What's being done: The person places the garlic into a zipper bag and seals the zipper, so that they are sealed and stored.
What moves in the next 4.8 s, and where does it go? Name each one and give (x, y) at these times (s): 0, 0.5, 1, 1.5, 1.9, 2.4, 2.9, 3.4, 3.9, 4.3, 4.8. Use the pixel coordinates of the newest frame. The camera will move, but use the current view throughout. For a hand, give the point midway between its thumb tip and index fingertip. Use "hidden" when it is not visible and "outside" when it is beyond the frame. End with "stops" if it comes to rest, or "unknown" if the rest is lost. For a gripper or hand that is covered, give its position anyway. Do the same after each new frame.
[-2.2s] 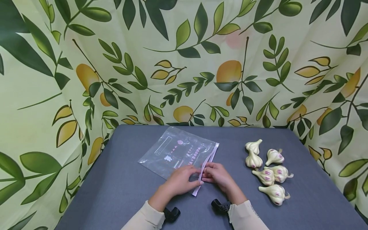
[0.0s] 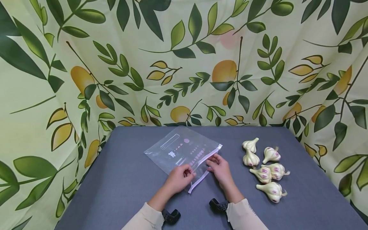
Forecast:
garlic bulb: (251, 159) (251, 159) (249, 157) (234, 158) (230, 158) (228, 157) (228, 156) (220, 159) (208, 164) (205, 162) (203, 161)
right hand: (209, 159) (236, 150) (249, 154) (237, 155) (230, 157) (229, 157) (229, 156) (221, 158) (208, 165) stops

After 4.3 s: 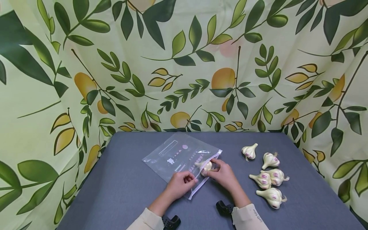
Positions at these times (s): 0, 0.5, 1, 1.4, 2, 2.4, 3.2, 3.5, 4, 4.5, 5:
garlic bulb: (205, 167) (202, 165) (199, 156) stops
garlic bulb: (263, 180) (263, 180) (263, 180) (263, 180) (263, 180) (262, 179) (236, 171) (232, 167) (233, 168) (230, 169) (228, 168)
right hand: (209, 168) (209, 170) (204, 169) (213, 165) (261, 157) (264, 165) (238, 164) (234, 164) (235, 163) (232, 169) (231, 169)

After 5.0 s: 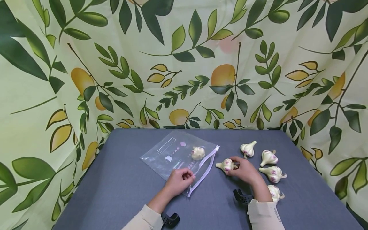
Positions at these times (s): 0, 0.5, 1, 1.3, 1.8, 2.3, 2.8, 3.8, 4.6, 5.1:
garlic bulb: (227, 166) (226, 166) (215, 168) (208, 169) (203, 168) (195, 165) (186, 164) stops
garlic bulb: (274, 194) (274, 194) (274, 194) (274, 194) (274, 194) (274, 194) (274, 194) (269, 195) (263, 193) (245, 186)
right hand: (230, 167) (229, 167) (219, 169) (209, 169) (208, 171) (203, 172) (204, 171) (274, 194) (268, 194) (248, 185)

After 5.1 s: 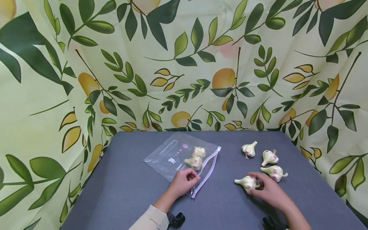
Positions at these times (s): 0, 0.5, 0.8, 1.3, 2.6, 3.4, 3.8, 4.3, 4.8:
garlic bulb: (248, 183) (232, 164) (220, 162) (209, 159) (199, 156) (196, 153) stops
garlic bulb: (275, 172) (275, 172) (275, 172) (275, 172) (275, 172) (275, 172) (275, 172) (266, 170) (261, 171)
right hand: (250, 184) (234, 165) (223, 163) (211, 160) (205, 164) (219, 158) (258, 151) (276, 158) (265, 161)

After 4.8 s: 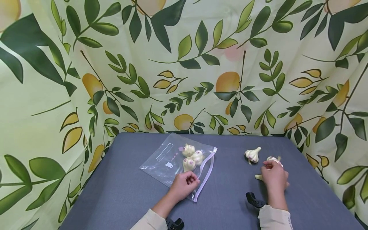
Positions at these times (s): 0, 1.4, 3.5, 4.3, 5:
garlic bulb: (265, 178) (248, 178) (239, 168) stops
right hand: (269, 168) (249, 169) (242, 167) stops

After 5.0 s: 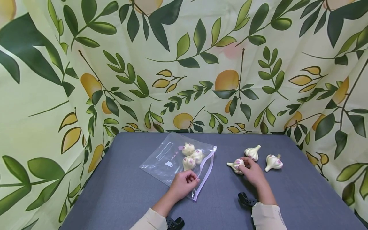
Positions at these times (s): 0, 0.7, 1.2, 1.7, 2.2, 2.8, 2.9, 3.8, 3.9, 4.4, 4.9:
garlic bulb: (238, 166) (232, 165) (215, 168) (206, 169) (204, 168) (197, 162) stops
right hand: (243, 164) (238, 164) (219, 167) (209, 170) (210, 172) (204, 174) (203, 174) (233, 159) (245, 157) (270, 159) (268, 161)

